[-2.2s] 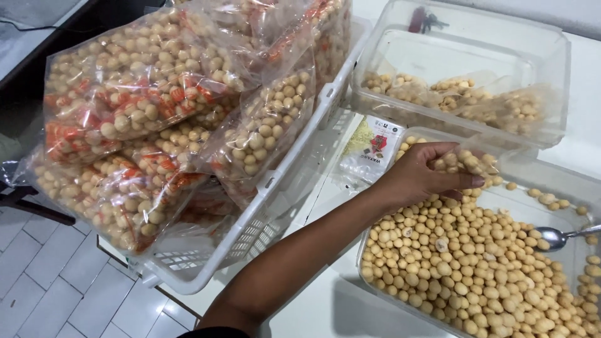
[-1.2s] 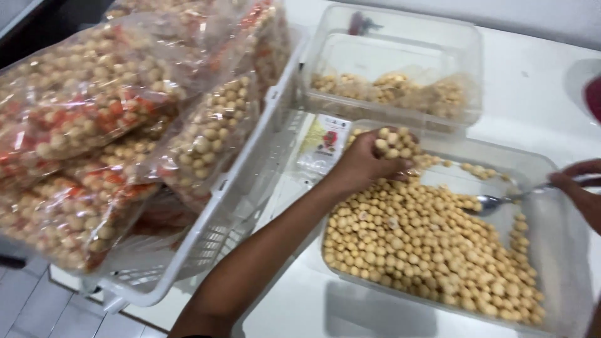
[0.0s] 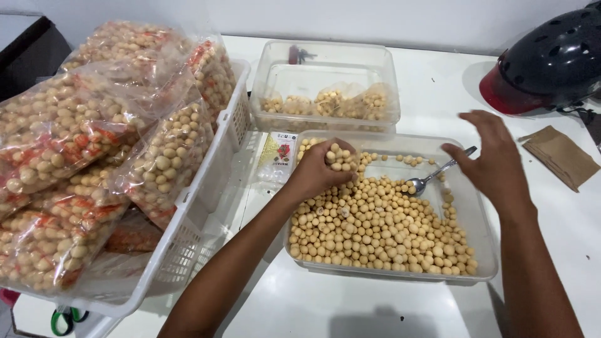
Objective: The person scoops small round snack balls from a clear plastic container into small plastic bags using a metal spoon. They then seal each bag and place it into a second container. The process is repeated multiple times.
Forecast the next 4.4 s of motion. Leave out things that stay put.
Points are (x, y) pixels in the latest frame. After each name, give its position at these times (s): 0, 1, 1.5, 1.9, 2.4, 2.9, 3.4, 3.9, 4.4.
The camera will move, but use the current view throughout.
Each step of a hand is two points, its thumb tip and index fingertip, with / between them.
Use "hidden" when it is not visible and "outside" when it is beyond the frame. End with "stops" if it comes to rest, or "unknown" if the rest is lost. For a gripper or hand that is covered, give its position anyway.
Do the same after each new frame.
small clear plastic bag of snack balls: (341, 157) (333, 145) (335, 150) (338, 152) (337, 145) (339, 142) (334, 142) (325, 140) (326, 143)
metal spoon: (436, 174) (436, 174) (436, 174) (430, 171) (427, 152) (420, 150) (421, 143) (413, 147) (406, 157)
left hand: (356, 179)/(350, 156) (349, 166)/(342, 135) (329, 134)/(345, 136) (326, 132)/(350, 138) (349, 162)/(352, 138) (331, 138)/(350, 134) (344, 149)/(348, 136) (347, 150)/(341, 137) (345, 154)/(340, 139)
right hand: (445, 148)/(459, 116) (432, 152)/(431, 128) (444, 156)/(448, 137) (442, 169)/(437, 165) (458, 150)/(456, 149) (444, 150)/(443, 140) (454, 135)/(447, 132) (434, 149)/(428, 143) (431, 151)/(426, 150)

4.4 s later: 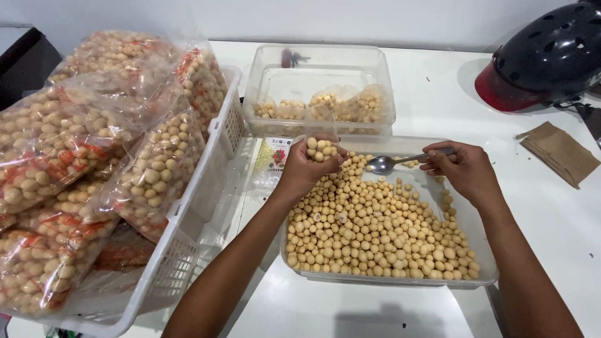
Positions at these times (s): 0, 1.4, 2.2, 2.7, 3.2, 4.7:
small clear plastic bag of snack balls: (321, 148) (326, 151) (349, 172) (337, 161) (337, 160) (367, 182)
metal spoon: (404, 160) (403, 164) (434, 151) (452, 120) (454, 202) (479, 191)
left hand: (341, 159)/(335, 144) (345, 165)/(337, 142) (354, 193)/(353, 168) (351, 181)/(351, 156) (353, 177)/(348, 157) (372, 172)/(386, 168)
right hand: (429, 153)/(424, 152) (435, 150)/(427, 152) (482, 135)/(472, 120) (515, 122)/(501, 120) (480, 181)/(473, 195) (381, 177)/(381, 166)

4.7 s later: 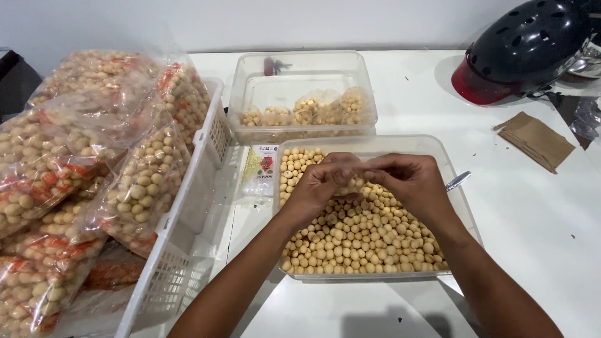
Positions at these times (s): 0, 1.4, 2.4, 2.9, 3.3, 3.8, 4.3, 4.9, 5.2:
small clear plastic bag of snack balls: (351, 182) (358, 178) (361, 183) (362, 180) (355, 173) (358, 172) (356, 171) stops
left hand: (354, 171)/(368, 167) (365, 181)/(362, 165) (362, 188)/(361, 164) (361, 187)/(355, 180) (359, 178)/(344, 170) (357, 171)/(360, 153) (358, 175)/(353, 152) stops
right hand: (364, 176)/(364, 165) (367, 172)/(367, 165) (375, 167)/(366, 163) (383, 161)/(369, 171) (365, 179)/(368, 168) (366, 176)/(365, 154) (367, 172)/(368, 151) (361, 194)/(360, 158) (357, 195)/(357, 158)

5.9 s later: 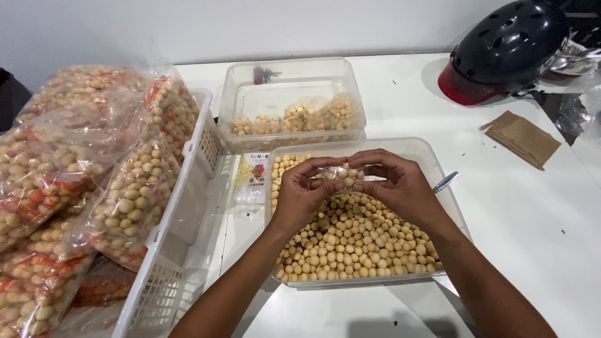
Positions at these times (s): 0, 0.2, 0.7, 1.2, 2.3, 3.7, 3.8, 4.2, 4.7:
small clear plastic bag of snack balls: (343, 177) (343, 178) (342, 179) (345, 194) (337, 190) (310, 172) stops
metal spoon: (442, 184) (442, 184) (442, 184) (442, 184) (442, 184) (423, 160) (421, 146) (418, 152) (416, 148)
left hand: (348, 180)/(342, 159) (348, 180)/(342, 160) (347, 179)/(341, 161) (356, 217)/(350, 186) (350, 204)/(347, 178) (323, 178)/(317, 165) stops
right hand: (353, 187)/(351, 164) (350, 198)/(349, 165) (349, 197)/(347, 165) (363, 173)/(351, 181) (365, 185)/(368, 183) (446, 155)/(442, 156) (446, 143)/(444, 148) (439, 150)/(435, 147) (439, 138)/(433, 139)

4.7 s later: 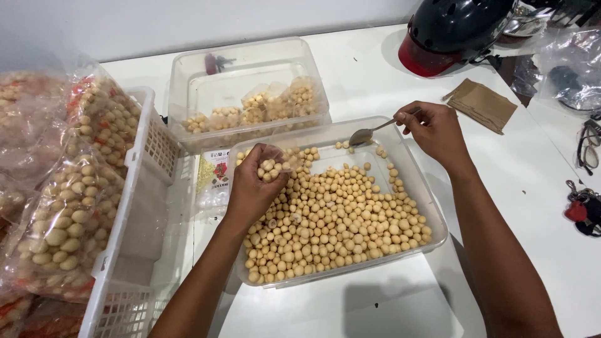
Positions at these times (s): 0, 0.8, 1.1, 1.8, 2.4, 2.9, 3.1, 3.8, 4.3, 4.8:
small clear plastic bag of snack balls: (272, 167) (273, 168) (273, 168) (284, 175) (292, 183) (286, 177) stops
metal spoon: (380, 127) (376, 147) (375, 150) (381, 147) (339, 151) (388, 138) (388, 144) (382, 148) (376, 152) (378, 151)
left hand: (284, 170)/(279, 156) (283, 171)/(279, 156) (283, 173)/(279, 156) (289, 189)/(289, 163) (306, 197)/(303, 170) (295, 183)/(292, 165) (295, 183)/(292, 165) (296, 186)/(293, 165) (297, 185)/(294, 165) (296, 190)/(295, 165)
right hand: (401, 114)/(395, 115) (397, 130)/(389, 132) (396, 136)/(386, 138) (405, 124)/(395, 125) (373, 138)/(365, 135) (404, 108)/(402, 121) (400, 114)/(398, 128) (397, 119)/(393, 129) (386, 128)/(384, 136) (391, 122)/(387, 130)

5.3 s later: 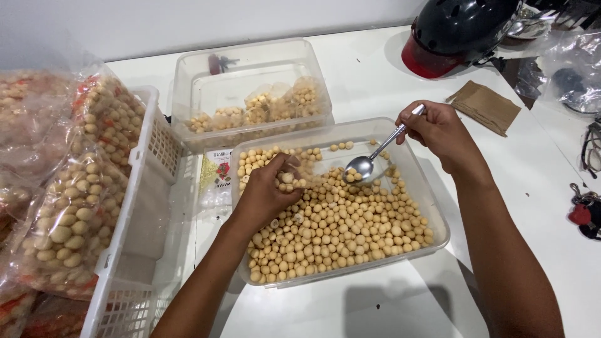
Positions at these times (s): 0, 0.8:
small clear plastic bag of snack balls: (291, 178) (284, 168)
metal spoon: (380, 148) (370, 120)
left hand: (299, 193)/(299, 166) (296, 186)/(286, 149)
right hand: (398, 112)/(393, 122) (413, 92)/(396, 104)

